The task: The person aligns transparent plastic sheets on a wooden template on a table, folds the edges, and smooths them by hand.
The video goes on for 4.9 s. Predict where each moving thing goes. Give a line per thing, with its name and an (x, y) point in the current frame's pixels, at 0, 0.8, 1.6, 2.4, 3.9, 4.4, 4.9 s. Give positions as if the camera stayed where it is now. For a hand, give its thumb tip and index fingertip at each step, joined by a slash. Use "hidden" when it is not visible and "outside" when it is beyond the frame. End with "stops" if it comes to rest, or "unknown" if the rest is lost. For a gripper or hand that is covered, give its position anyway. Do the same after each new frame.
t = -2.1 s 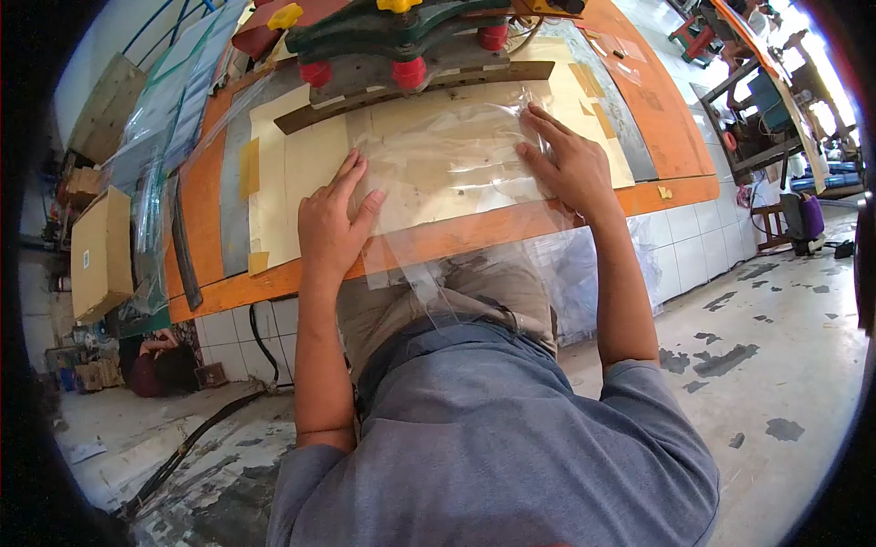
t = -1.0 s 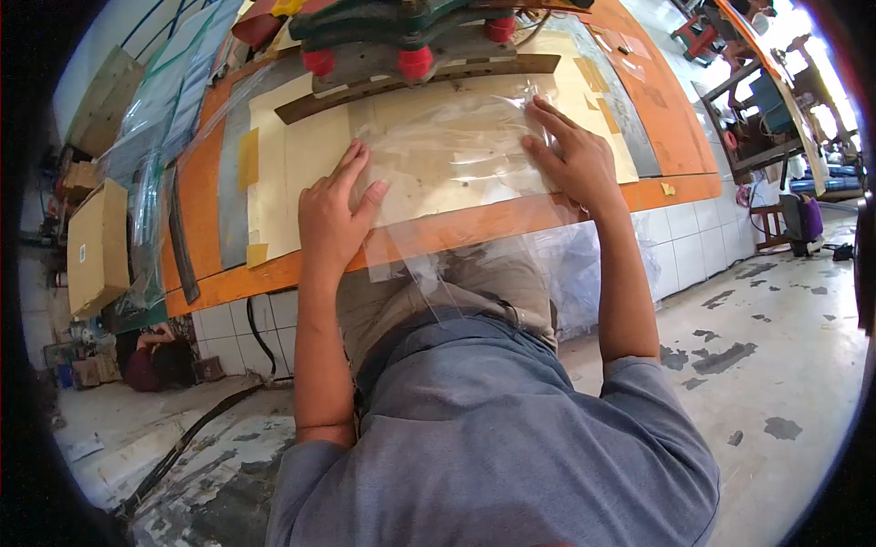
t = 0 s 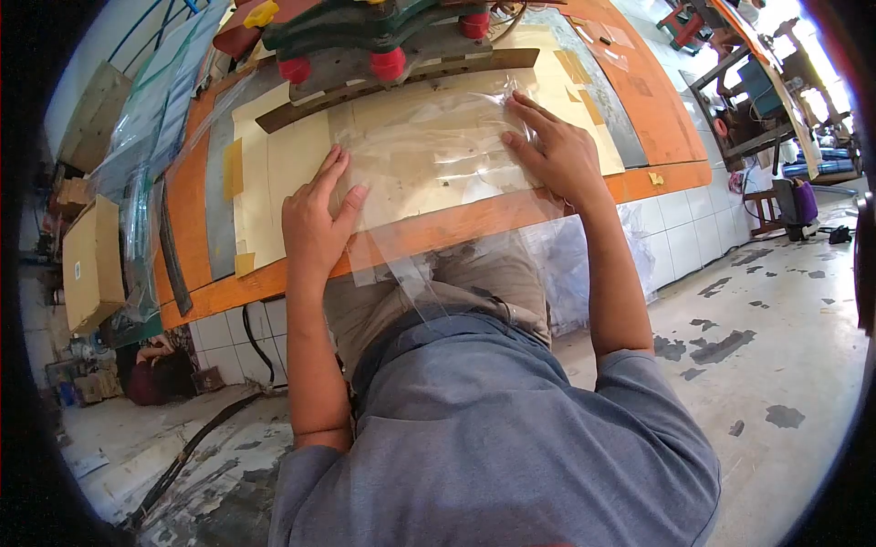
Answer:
left hand: (360, 186)/(345, 157) (361, 187)/(345, 156) (361, 188)/(343, 157) (360, 187)/(346, 160) (326, 130)/(329, 126) (326, 133)/(324, 127) (321, 134)/(318, 125)
right hand: (508, 135)/(514, 103) (510, 136)/(514, 105) (509, 137)/(513, 105) (514, 131)/(513, 98) (508, 87)/(505, 71) (507, 84)/(505, 81) (522, 74)/(518, 72)

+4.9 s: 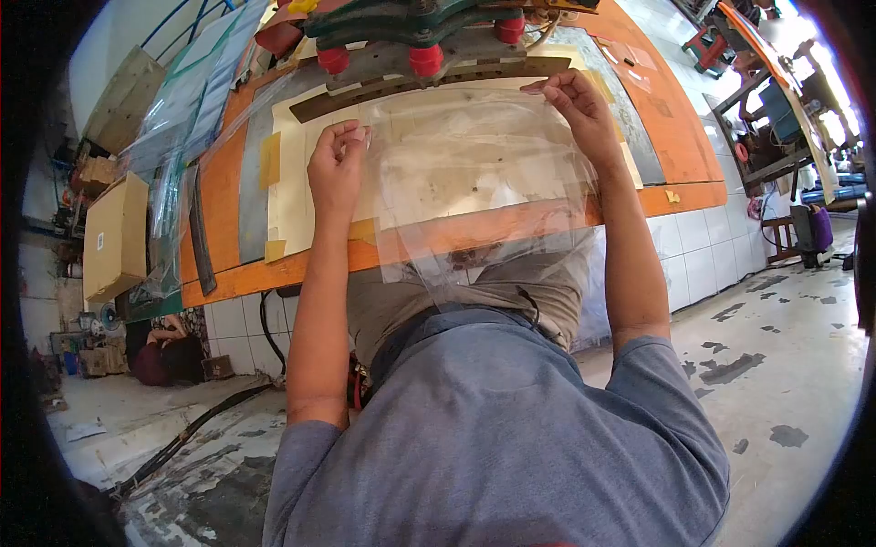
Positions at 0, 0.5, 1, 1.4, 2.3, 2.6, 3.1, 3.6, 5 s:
transparent plastic sheet: (476, 183) (473, 182) (471, 179) (481, 189) (488, 184) (516, 198) (439, 341) (547, 283) (219, 344)
left hand: (359, 134)/(357, 126) (357, 128)/(362, 139) (350, 129)/(358, 147) (342, 142)/(354, 164) (320, 155)/(336, 147) (276, 226)/(313, 200) (440, 281)/(482, 275) (496, 276)/(538, 299) (73, 317)/(78, 278)
right hand: (549, 90)/(547, 89) (560, 80)/(554, 76) (560, 78)/(552, 70) (613, 111)/(610, 95) (691, 137)/(689, 111) (723, 169)/(720, 139) (483, 365)/(465, 359) (437, 455)/(411, 433) (486, 314)/(465, 268)

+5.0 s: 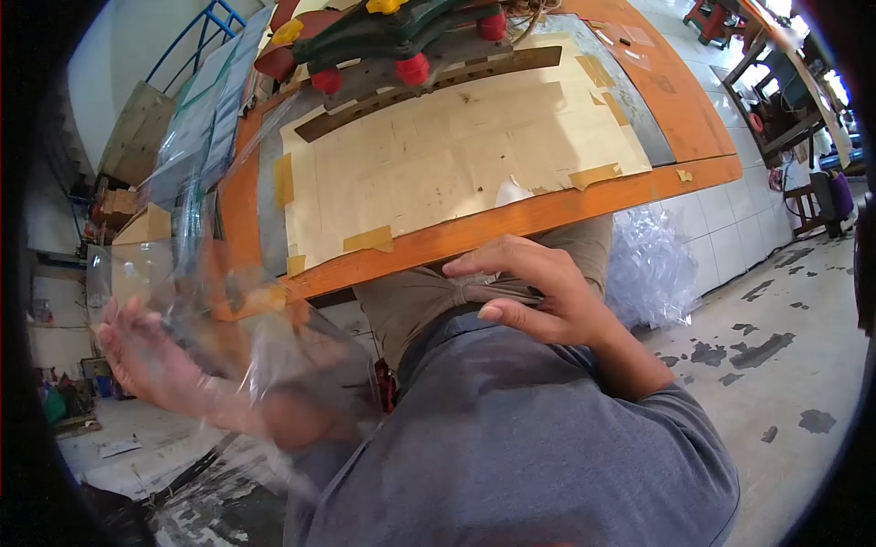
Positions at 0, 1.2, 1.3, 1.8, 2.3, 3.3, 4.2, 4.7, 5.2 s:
transparent plastic sheet: (246, 356) (357, 255) (373, 242) (417, 280) (395, 289) (401, 278) (417, 302) (422, 305) (546, 241)
left hand: (106, 339)/(108, 305) (188, 304)/(201, 278) (199, 317)/(211, 288) (259, 404)/(288, 363) (440, 288)/(446, 233) (395, 298)/(409, 179) (501, 327)/(472, 203) (477, 311)/(479, 209) (428, 344)/(470, 288)
right hand: (486, 313)/(464, 269) (511, 197)/(506, 190) (522, 176)/(518, 167) (548, 146)/(535, 130) (490, 216)/(475, 158) (496, 281)/(517, 270) (510, 312)/(529, 281) (523, 297)/(540, 287) (691, 224)/(686, 231)

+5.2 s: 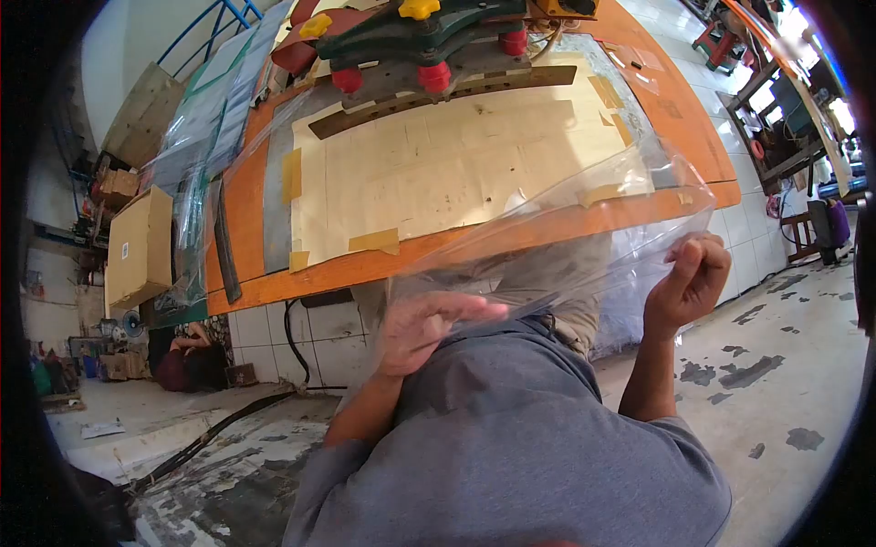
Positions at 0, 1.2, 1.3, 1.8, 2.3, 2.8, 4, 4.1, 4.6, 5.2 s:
transparent plastic sheet: (554, 253) (463, 161) (460, 162) (421, 213) (479, 254) (472, 261) (472, 256) (471, 256) (454, 240) (408, 231)
left hand: (434, 346)/(478, 293) (414, 225)/(412, 165) (395, 215)/(393, 174) (317, 157)/(310, 156) (446, 196)/(431, 185) (437, 199)/(406, 195) (410, 190)/(422, 188) (412, 190)/(422, 187) (324, 202)/(331, 193) (236, 241)/(241, 229)
right hand: (691, 245)/(686, 251) (621, 82)/(640, 82) (626, 85)/(642, 90) (608, 179)/(614, 176) (516, 204)/(489, 152) (479, 209)/(471, 187) (488, 186)/(507, 179) (486, 183)/(507, 179) (576, 156)/(582, 127) (545, 187)/(549, 144)

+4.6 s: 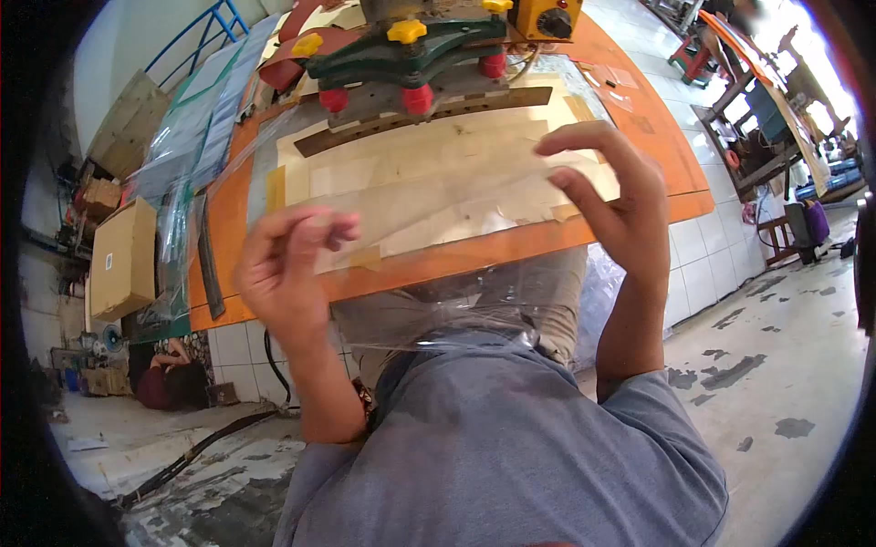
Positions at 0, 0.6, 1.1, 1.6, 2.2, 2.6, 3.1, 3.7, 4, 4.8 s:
transparent plastic sheet: (438, 253) (394, 246) (386, 252) (386, 240) (394, 177) (414, 194) (427, 199) (424, 210) (444, 223) (453, 221)
left hand: (316, 217)/(321, 208) (230, 252)/(234, 241) (220, 268)/(222, 257) (213, 215)/(221, 212) (220, 169)/(231, 176) (234, 172)/(245, 179) (255, 168)/(263, 171) (279, 150)/(292, 160) (302, 145)/(314, 156) (322, 149)/(335, 148)
right hand: (550, 174)/(555, 146) (521, 203)/(525, 162) (507, 185)/(508, 143) (494, 178)/(495, 148) (495, 120)/(500, 125) (512, 123)/(520, 126) (516, 112)/(502, 129) (550, 100)/(545, 121) (567, 93)/(560, 117) (579, 95)/(564, 110)

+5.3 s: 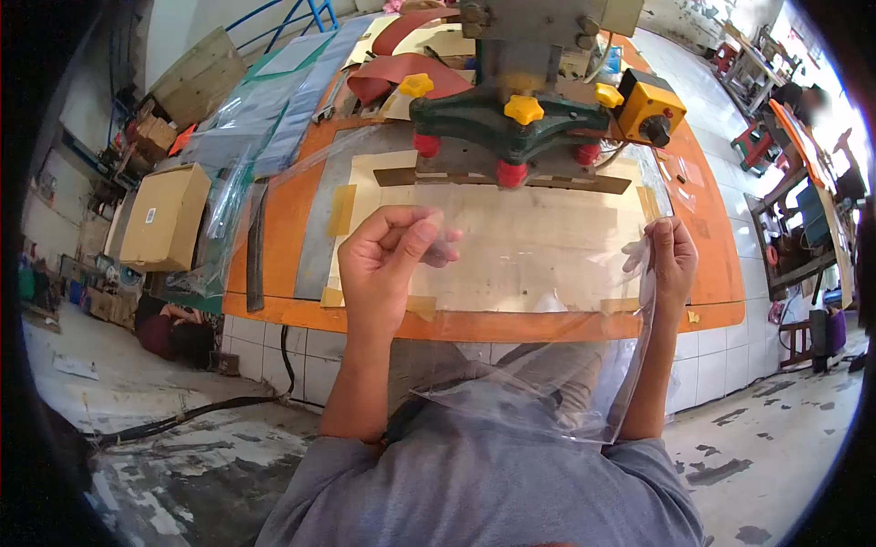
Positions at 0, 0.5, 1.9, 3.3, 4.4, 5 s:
transparent plastic sheet: (523, 315) (531, 300) (504, 314) (509, 317) (528, 295) (525, 289)
left hand: (429, 223)/(434, 216) (399, 217)/(407, 216) (430, 246)/(416, 252) (426, 254)/(433, 236) (442, 218)/(447, 196) (436, 215)/(447, 193)
right hand: (664, 219)/(649, 231) (663, 224)/(650, 242) (585, 240)/(597, 246) (588, 254)/(583, 240) (598, 223)/(593, 207) (595, 221)/(588, 203)

